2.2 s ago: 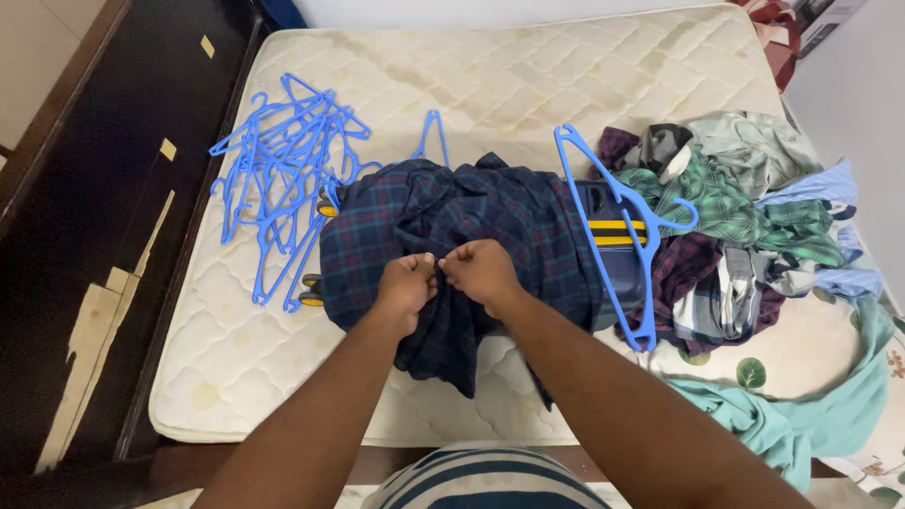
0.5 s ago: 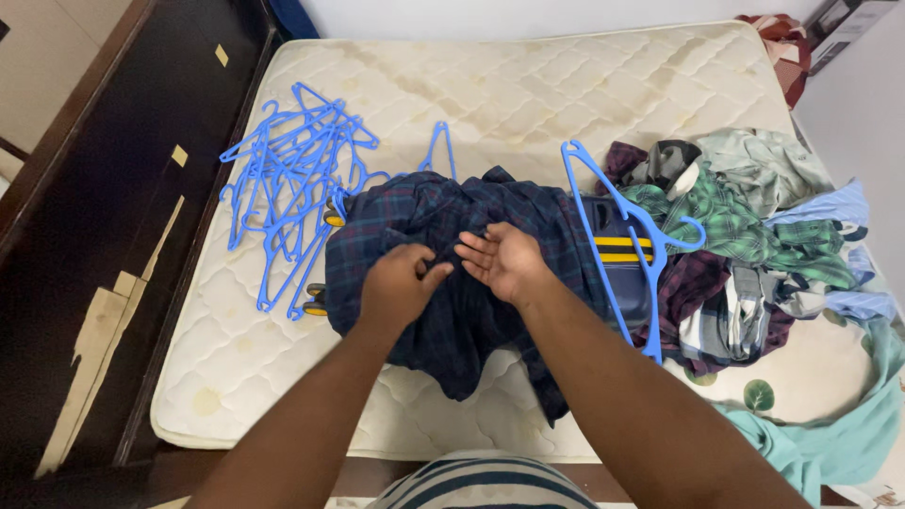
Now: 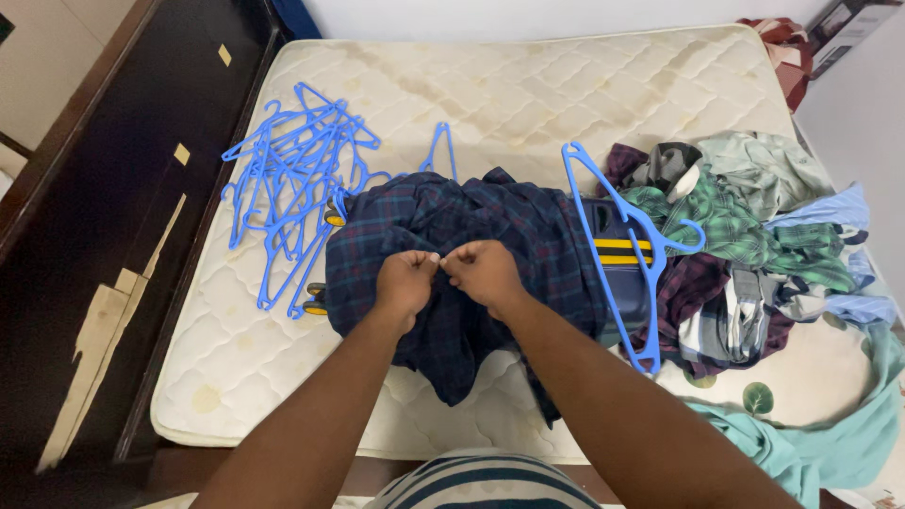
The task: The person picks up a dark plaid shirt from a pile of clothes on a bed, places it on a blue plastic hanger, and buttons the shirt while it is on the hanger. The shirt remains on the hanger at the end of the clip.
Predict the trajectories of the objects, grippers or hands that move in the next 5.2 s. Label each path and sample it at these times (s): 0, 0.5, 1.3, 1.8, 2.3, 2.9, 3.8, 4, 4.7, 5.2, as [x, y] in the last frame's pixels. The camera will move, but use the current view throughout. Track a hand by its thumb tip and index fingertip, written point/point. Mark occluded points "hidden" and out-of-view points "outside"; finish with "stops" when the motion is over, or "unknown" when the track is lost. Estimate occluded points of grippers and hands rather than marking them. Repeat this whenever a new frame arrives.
dark navy plaid shirt: [461, 269] [459, 270] [453, 280] [454, 280] [463, 276] [459, 286] [476, 301] [481, 296] [493, 302] [502, 314]
blue plastic hanger: [632, 250] [632, 250] [632, 250] [632, 250] [632, 250] [632, 250] [647, 230] [656, 203] [672, 179] [541, 232]
left hand: [435, 255]/[442, 267] [441, 261]/[444, 267] [337, 233]/[332, 222] [385, 264]/[368, 272] [399, 201]/[396, 200] [347, 227]/[316, 209] [408, 204]/[421, 212] [353, 185]/[360, 187] [433, 248]/[414, 210] [380, 227]/[361, 221]
right hand: [445, 264]/[446, 269] [449, 260]/[457, 264] [550, 217]/[530, 219] [502, 273]/[538, 272] [510, 222]/[511, 219] [541, 253]/[561, 224] [598, 256]/[603, 242] [637, 251]/[643, 229] [648, 218]/[676, 208] [475, 282]/[476, 267]

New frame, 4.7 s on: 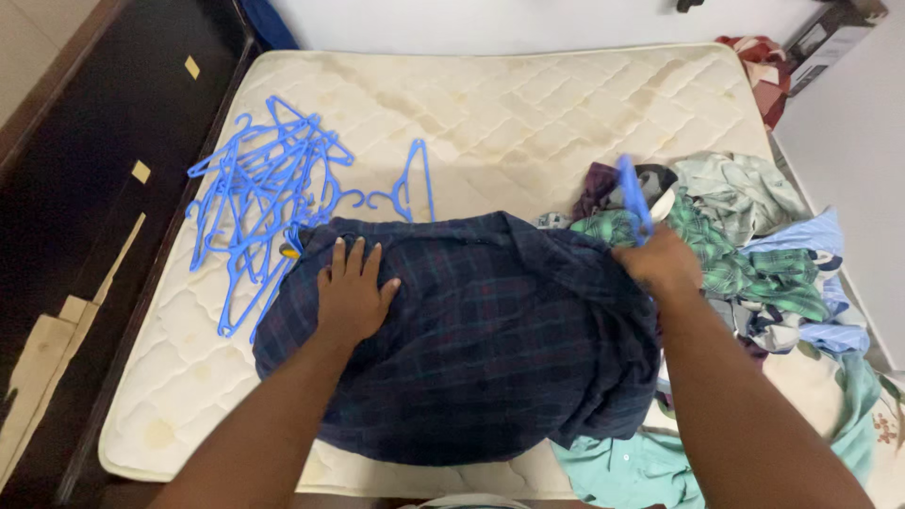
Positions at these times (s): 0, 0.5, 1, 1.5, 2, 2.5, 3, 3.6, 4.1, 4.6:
dark navy plaid shirt: [460, 336] [471, 345] [452, 353] [456, 353] [461, 353] [475, 334] [458, 338] [470, 336] [479, 340] [471, 338]
blue plastic hanger: [639, 215] [500, 279] [488, 275] [484, 269] [487, 270] [471, 235] [449, 222] stops
left hand: [396, 280]/[376, 240] [342, 257]/[322, 249] [391, 232]/[380, 220] [418, 290]/[410, 273] [403, 289]/[392, 267] [401, 273]/[391, 252] [409, 263]/[398, 244] [460, 275]/[446, 277] [487, 349]/[471, 305] [357, 277]/[324, 257]
right hand: [619, 249]/[648, 238] [436, 322]/[438, 304] [428, 292]/[418, 271] [528, 274]/[505, 260] [596, 241]/[599, 242] [628, 177]/[619, 185] [469, 300]/[475, 273] [481, 296]/[500, 243] [483, 292]/[500, 244] [544, 270]/[571, 236]

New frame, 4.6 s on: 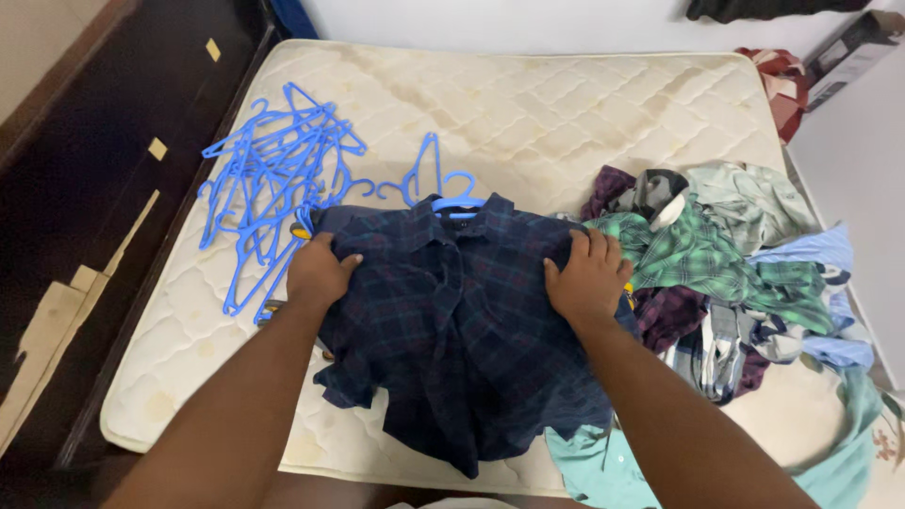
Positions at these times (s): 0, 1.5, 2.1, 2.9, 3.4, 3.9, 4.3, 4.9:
dark navy plaid shirt: [470, 325] [449, 324] [449, 326] [463, 332] stops
left hand: [360, 257]/[329, 235] [438, 281]/[447, 268] [437, 299]/[434, 283] [455, 285]/[452, 281] [453, 281]/[452, 284] [448, 276]/[447, 280] [453, 278]/[451, 279] [453, 276]/[435, 258]
right hand: [547, 262]/[576, 230] [437, 422]/[444, 409] [450, 289]/[466, 292] [462, 290]/[467, 285] [461, 286]/[463, 283] [467, 286]/[458, 281] [455, 289]/[461, 283] [455, 291]/[455, 279]

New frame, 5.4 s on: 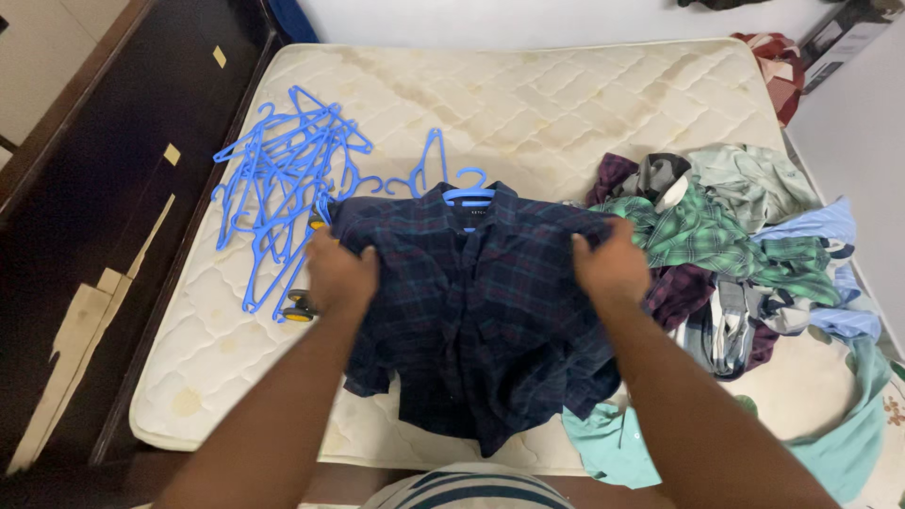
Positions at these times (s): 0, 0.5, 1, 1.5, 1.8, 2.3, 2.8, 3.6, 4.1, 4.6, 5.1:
dark navy plaid shirt: [478, 304] [473, 294] [472, 289] [468, 285] [471, 293] [473, 290] [464, 293] stops
left hand: [369, 249]/[323, 231] [337, 210]/[321, 207] [386, 236]/[368, 219] [454, 281]/[440, 263] [463, 283]/[456, 263] [472, 281]/[470, 269] [466, 282]/[468, 276] [464, 281]/[452, 268] [461, 277]/[449, 258] [397, 269]/[364, 246] [335, 253]/[316, 251]
right hand: [576, 238]/[617, 224] [607, 223]/[624, 218] [527, 251]/[539, 253] [476, 279]/[494, 268] [472, 282]/[480, 277] [482, 281]/[480, 272] [473, 286]/[480, 276] [472, 291]/[468, 280] [474, 280]/[471, 280] [537, 262]/[566, 254] [577, 267]/[597, 256]

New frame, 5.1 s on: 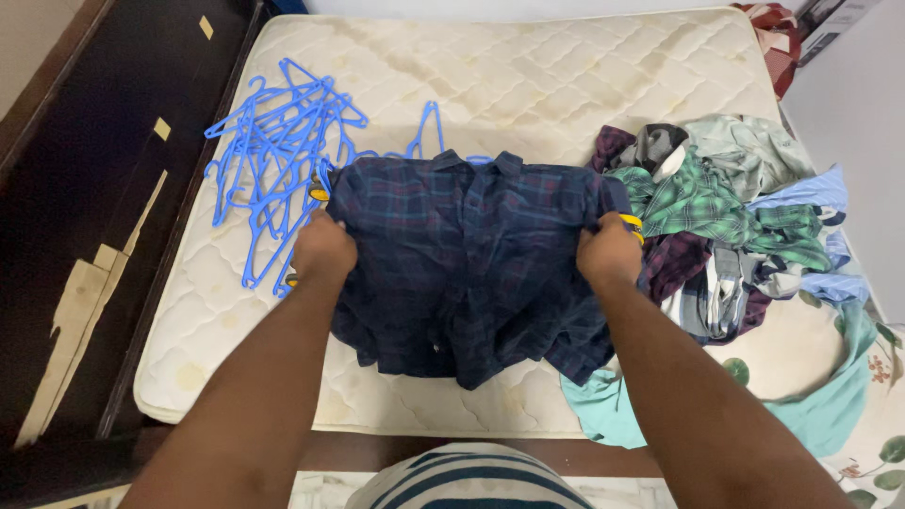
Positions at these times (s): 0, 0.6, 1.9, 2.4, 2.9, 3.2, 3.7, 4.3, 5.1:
dark navy plaid shirt: [474, 262] [472, 255] [464, 264] [465, 260] [466, 261] [465, 262] [468, 264] [472, 256] [461, 247]
left hand: [342, 223]/[322, 222] [445, 265]/[429, 267] [481, 271]/[481, 280] [479, 270]/[478, 279] [475, 265]/[477, 278] [474, 264]/[474, 278] [444, 255]/[435, 248] [315, 215]/[308, 224] [453, 261]/[437, 258]
right hand: [582, 232]/[602, 221] [494, 279]/[505, 268] [497, 273]/[514, 267] [497, 270]/[512, 264] [486, 272]/[504, 266] [479, 276]/[501, 263] [527, 258]/[545, 247] [629, 215]/[643, 220] [478, 272]/[497, 254]

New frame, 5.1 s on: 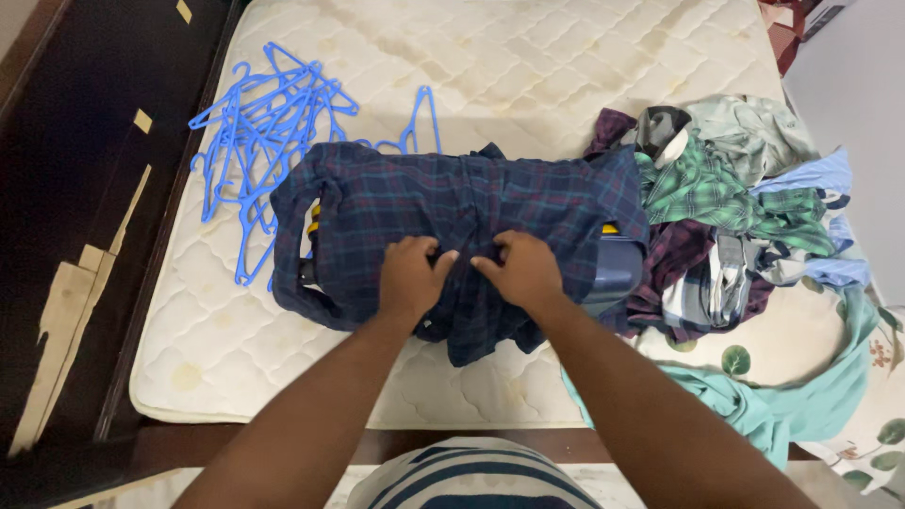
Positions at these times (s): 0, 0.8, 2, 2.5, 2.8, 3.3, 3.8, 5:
dark navy plaid shirt: [460, 238] [458, 243] [459, 244] [459, 243] [460, 241] [462, 242] [462, 243] [443, 260]
left hand: [452, 253]/[435, 250] [463, 259]/[464, 262] [469, 256]/[462, 249] [466, 256]/[448, 240] [465, 255]/[452, 239] [473, 261]/[458, 240] [469, 257]/[455, 240] [476, 332]/[462, 318]
right hand: [478, 263]/[498, 244] [479, 268]/[483, 261] [475, 270]/[477, 264] [472, 271]/[483, 259] [478, 258]/[474, 265] [484, 251]/[485, 263] [493, 250]/[485, 265] [523, 313]/[533, 311]

